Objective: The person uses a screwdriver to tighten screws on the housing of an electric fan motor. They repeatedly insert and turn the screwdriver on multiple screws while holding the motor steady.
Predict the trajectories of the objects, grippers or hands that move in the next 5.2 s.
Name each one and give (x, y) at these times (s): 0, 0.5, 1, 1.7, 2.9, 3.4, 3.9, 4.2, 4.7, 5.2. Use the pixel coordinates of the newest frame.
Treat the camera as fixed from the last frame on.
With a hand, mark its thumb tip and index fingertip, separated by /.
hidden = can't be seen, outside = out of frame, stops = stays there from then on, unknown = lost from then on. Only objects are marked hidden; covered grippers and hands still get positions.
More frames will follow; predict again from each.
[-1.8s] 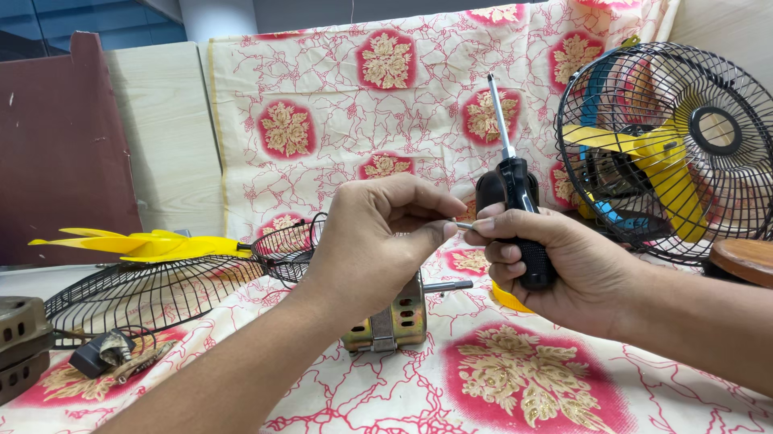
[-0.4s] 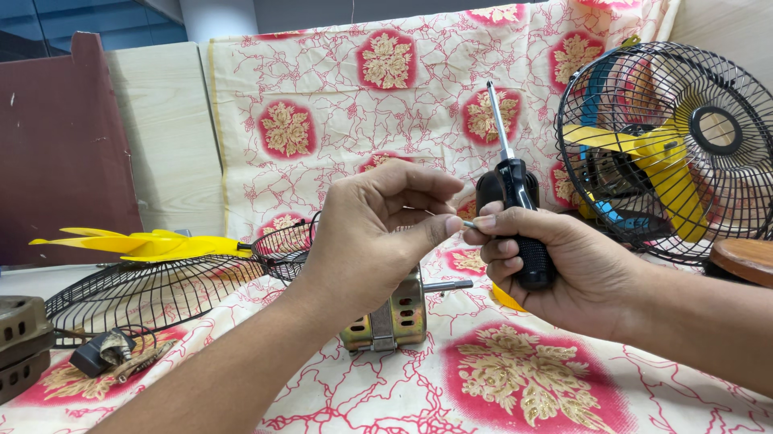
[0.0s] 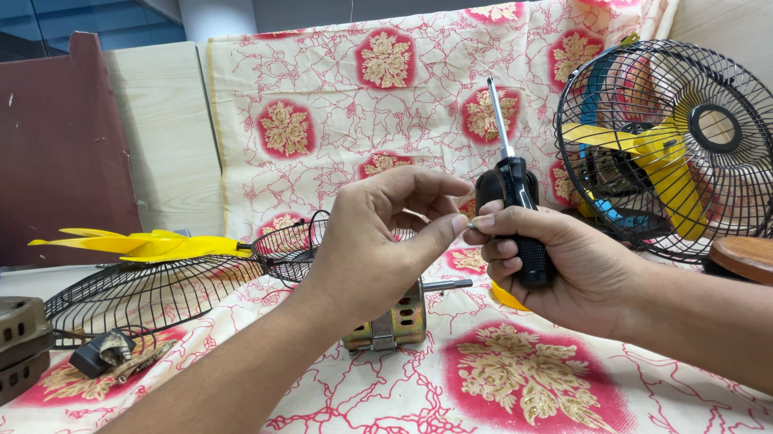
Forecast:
black-handled screwdriver: (515, 181) (513, 180) (513, 183) (520, 184) (521, 207) (510, 205) (486, 227) stops
metal fan motor: (384, 311) (384, 311) (384, 311) (384, 311) (384, 311) (384, 311) (378, 295) (377, 296) (379, 292) (387, 282)
small silver screw: (470, 224) (466, 225) (469, 226) (469, 228) (518, 268) hidden hidden hidden hidden hidden
left hand: (458, 223)/(465, 194) (455, 218)/(459, 196) (458, 231)/(462, 187) (456, 221)/(457, 181) (361, 164)/(367, 154) (356, 229)/(364, 251) (373, 261)/(377, 272) (370, 271)/(387, 259) (373, 322)/(377, 240) (398, 331)/(371, 229)
right hand: (490, 219)/(485, 210) (483, 217)/(478, 208) (486, 219)/(485, 218) (487, 220)/(485, 216) (524, 257)/(531, 254) (505, 250)/(520, 256) (482, 268)/(499, 279) (478, 280)/(497, 290) (478, 279)/(495, 289) (477, 273)/(497, 286)

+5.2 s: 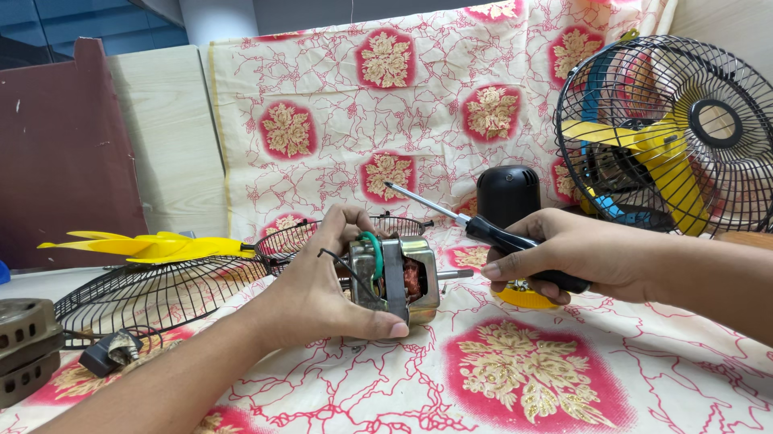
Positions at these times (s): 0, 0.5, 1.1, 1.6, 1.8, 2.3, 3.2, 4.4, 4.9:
black-handled screwdriver: (484, 231) (481, 242) (477, 248) (478, 247) (476, 246) (477, 242) (491, 262) (483, 237) (491, 240)
metal fan motor: (389, 283) (374, 272) (373, 291) (373, 292) (372, 291) (362, 276) (359, 278) (356, 279) (363, 279)
left hand: (401, 332)/(373, 230) (372, 302)/(344, 261) (349, 300)/(310, 297) (338, 322)/(371, 263) (355, 322)/(387, 278) (362, 295)/(368, 263) (348, 276)/(353, 244) (338, 271)/(349, 246) (341, 277)/(353, 250)
right hand: (479, 272)/(500, 286) (476, 282)/(502, 292) (476, 288)/(493, 303) (478, 291)/(495, 306) (477, 288)/(493, 302) (479, 283)/(500, 294) (525, 269)/(502, 266) (535, 200)/(512, 213) (532, 225)/(519, 233)

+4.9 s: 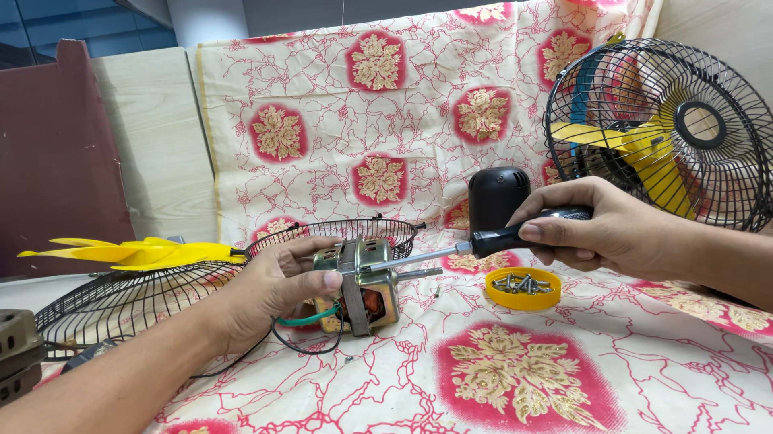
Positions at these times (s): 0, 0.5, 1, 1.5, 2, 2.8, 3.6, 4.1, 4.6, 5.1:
black-handled screwdriver: (486, 242) (483, 236) (481, 222) (479, 226) (479, 232) (478, 225) (478, 235) stops
left hand: (334, 282)/(347, 254) (332, 276)/(349, 253) (330, 272)/(352, 252) (331, 273)/(344, 248) (331, 271)/(341, 249) (332, 269)/(341, 248) (330, 271)/(339, 250) (329, 268)/(339, 252) stops
right hand: (526, 227)/(514, 235) (528, 262)/(513, 217) (553, 204)/(533, 173) (556, 205)/(541, 172) (554, 188)/(523, 181) (551, 212)/(528, 180) (575, 155)/(508, 193) (563, 172)/(519, 195) (553, 215)/(528, 197) (556, 225)/(522, 184)

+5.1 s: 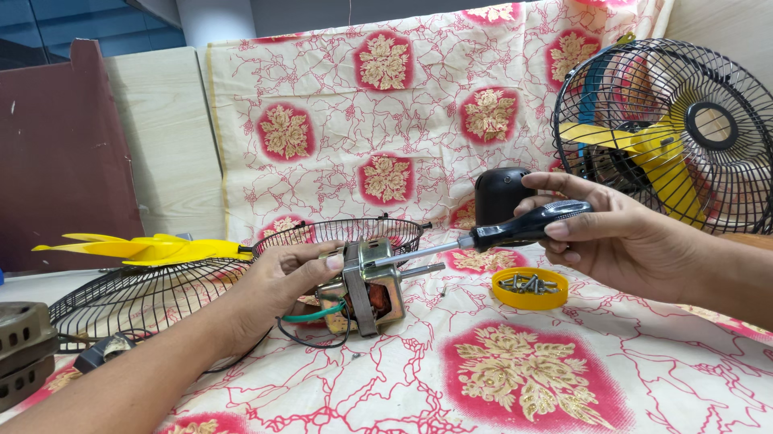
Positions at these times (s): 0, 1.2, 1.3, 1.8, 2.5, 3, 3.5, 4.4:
right hand: (564, 227)/(530, 186) (553, 225)/(534, 197) (548, 224)/(528, 188) (553, 222)/(531, 193) (554, 226)/(531, 179) (560, 200)/(532, 198) (568, 182)/(527, 201) (551, 214)/(529, 191)

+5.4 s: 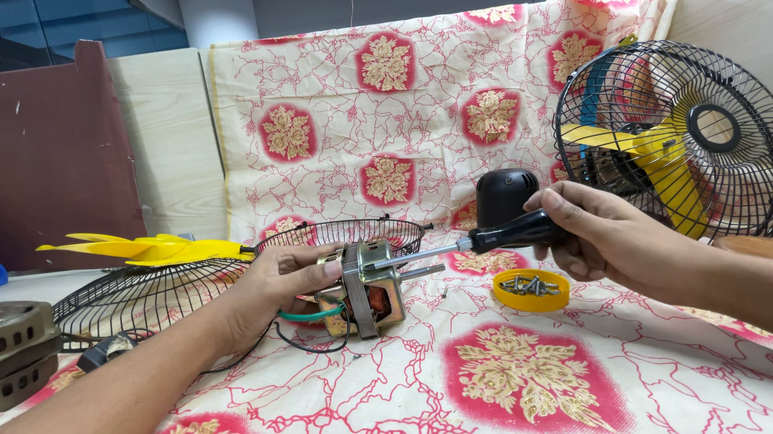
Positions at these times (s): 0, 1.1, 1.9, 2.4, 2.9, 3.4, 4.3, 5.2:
left hand: (336, 268)/(352, 254) (334, 263)/(355, 262) (332, 262)/(353, 266) (334, 277)/(358, 270) (334, 263)/(356, 265) (333, 262)/(355, 269) (336, 263)/(358, 264) (334, 264)/(355, 272)
right hand: (550, 199)/(529, 211) (566, 191)/(532, 202) (568, 191)/(532, 199) (557, 208)/(537, 202) (555, 203)/(533, 210) (561, 219)/(534, 193) (556, 222)/(536, 202) (587, 161)/(524, 211)

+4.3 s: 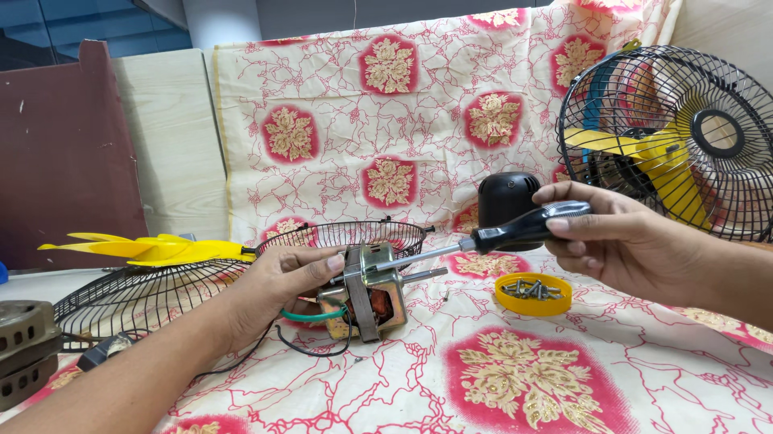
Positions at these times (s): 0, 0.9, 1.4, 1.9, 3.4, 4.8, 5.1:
right hand: (557, 220)/(536, 200) (588, 159)/(525, 209) (569, 213)/(533, 196) (561, 197)/(535, 211) (561, 206)/(526, 216) (566, 205)/(539, 211) (570, 213)/(544, 208)

